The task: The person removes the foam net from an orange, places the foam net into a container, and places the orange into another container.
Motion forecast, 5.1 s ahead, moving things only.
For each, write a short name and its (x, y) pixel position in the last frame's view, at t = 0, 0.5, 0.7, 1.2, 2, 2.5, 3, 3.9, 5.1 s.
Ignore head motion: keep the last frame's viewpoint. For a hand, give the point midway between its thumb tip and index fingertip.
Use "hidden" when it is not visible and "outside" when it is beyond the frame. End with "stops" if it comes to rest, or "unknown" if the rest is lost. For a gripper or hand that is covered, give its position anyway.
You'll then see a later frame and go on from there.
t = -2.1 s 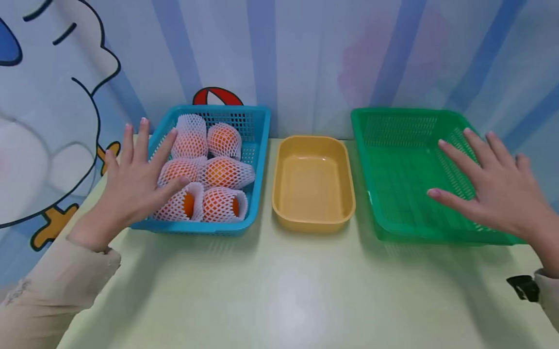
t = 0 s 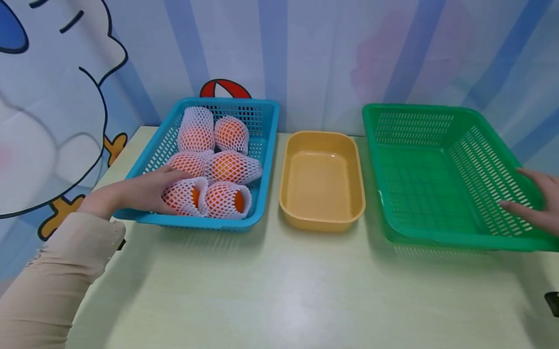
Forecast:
orange: (182, 197) (182, 197) (182, 198) (182, 198) (175, 191) (175, 179) (181, 166) (233, 148) (283, 143)
white foam net: (185, 197) (185, 197) (186, 198) (186, 198) (184, 193) (185, 183) (192, 170) (245, 152) (297, 148)
left hand: (197, 194) (198, 194) (198, 195) (197, 196) (192, 188) (191, 180) (197, 167) (245, 150) (292, 146)
right hand: (493, 177) (506, 187) stops

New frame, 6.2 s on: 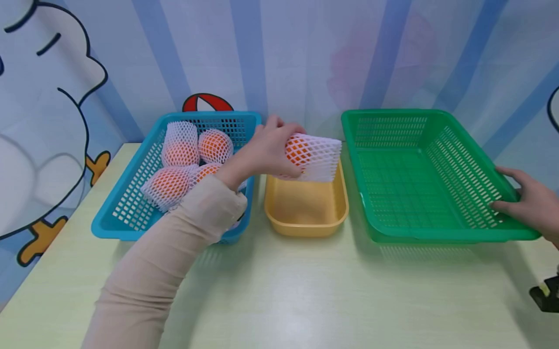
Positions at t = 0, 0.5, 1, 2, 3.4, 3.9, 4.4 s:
orange: (297, 153) (302, 153) (308, 150) (317, 145) (328, 133) (336, 132) (340, 133)
white foam net: (313, 158) (318, 157) (325, 155) (336, 149) (347, 135) stops
left hand: (301, 156) (307, 156) (312, 154) (322, 148) (334, 136) (341, 136) (342, 135)
right hand: (479, 185) (485, 176) (486, 158) (428, 132) (362, 133) (356, 141) (347, 142)

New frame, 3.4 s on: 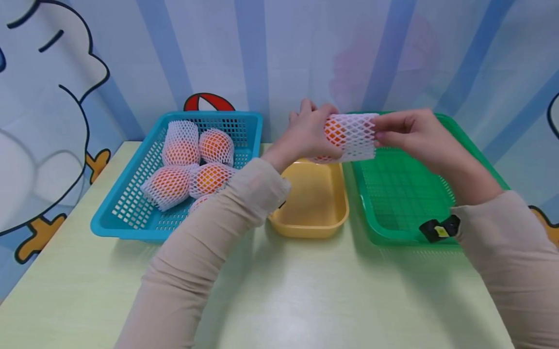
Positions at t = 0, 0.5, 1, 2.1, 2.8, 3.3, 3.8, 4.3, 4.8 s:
orange: (329, 135) (337, 134) (341, 135) (360, 134) (381, 114) (412, 113) (391, 144) (375, 165) (378, 158)
white foam net: (348, 137) (354, 136) (350, 137) (361, 133) (360, 117) (326, 132) (321, 161) (316, 160) (316, 155)
left hand: (335, 137) (342, 138) (343, 137) (338, 134) (325, 124) (304, 135) (302, 160) (298, 163) (301, 159)
right hand: (363, 135) (357, 144) (348, 144) (360, 139) (381, 115) (407, 113) (378, 139) (363, 157) (380, 138)

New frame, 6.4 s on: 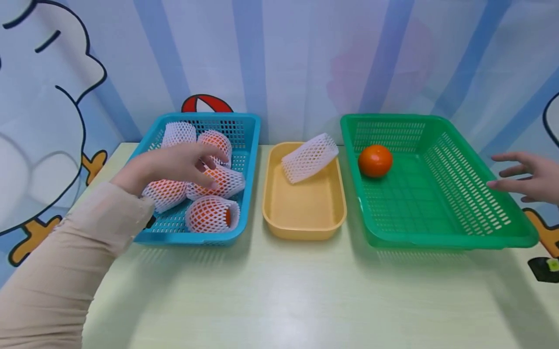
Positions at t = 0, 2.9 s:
left hand: (227, 175) (223, 211)

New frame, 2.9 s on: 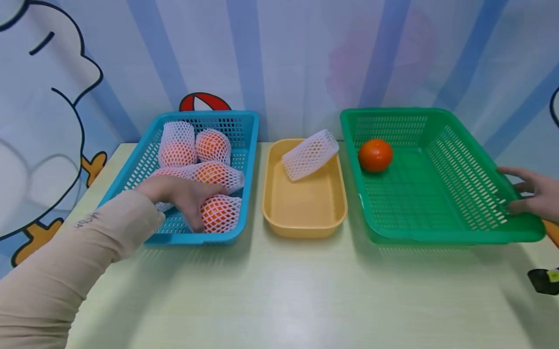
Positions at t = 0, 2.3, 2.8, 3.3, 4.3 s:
orange: (218, 213) (216, 135) (230, 130) (246, 129) (267, 130)
white foam net: (220, 213) (225, 137) (240, 131) (255, 131) (275, 131)
left hand: (223, 210) (226, 139) (240, 132) (254, 132) (273, 133)

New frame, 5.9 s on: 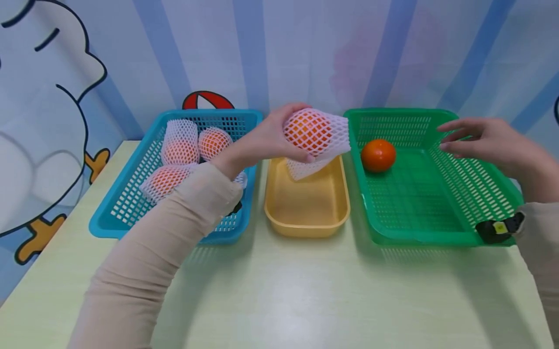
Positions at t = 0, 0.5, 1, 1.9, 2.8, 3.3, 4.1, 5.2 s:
orange: (308, 133) (321, 133) (328, 132) (338, 135) (356, 132) (355, 132) (373, 118) (418, 146)
white foam net: (317, 135) (330, 134) (337, 133) (345, 136) (349, 133) (346, 134) (353, 127) (314, 165)
left hand: (311, 135) (322, 134) (330, 134) (338, 138) (335, 128) (323, 127) (320, 125) (295, 152)
right hand: (424, 140) (396, 134) (372, 133) (351, 135) (354, 126) (352, 130) (369, 115) (406, 136)

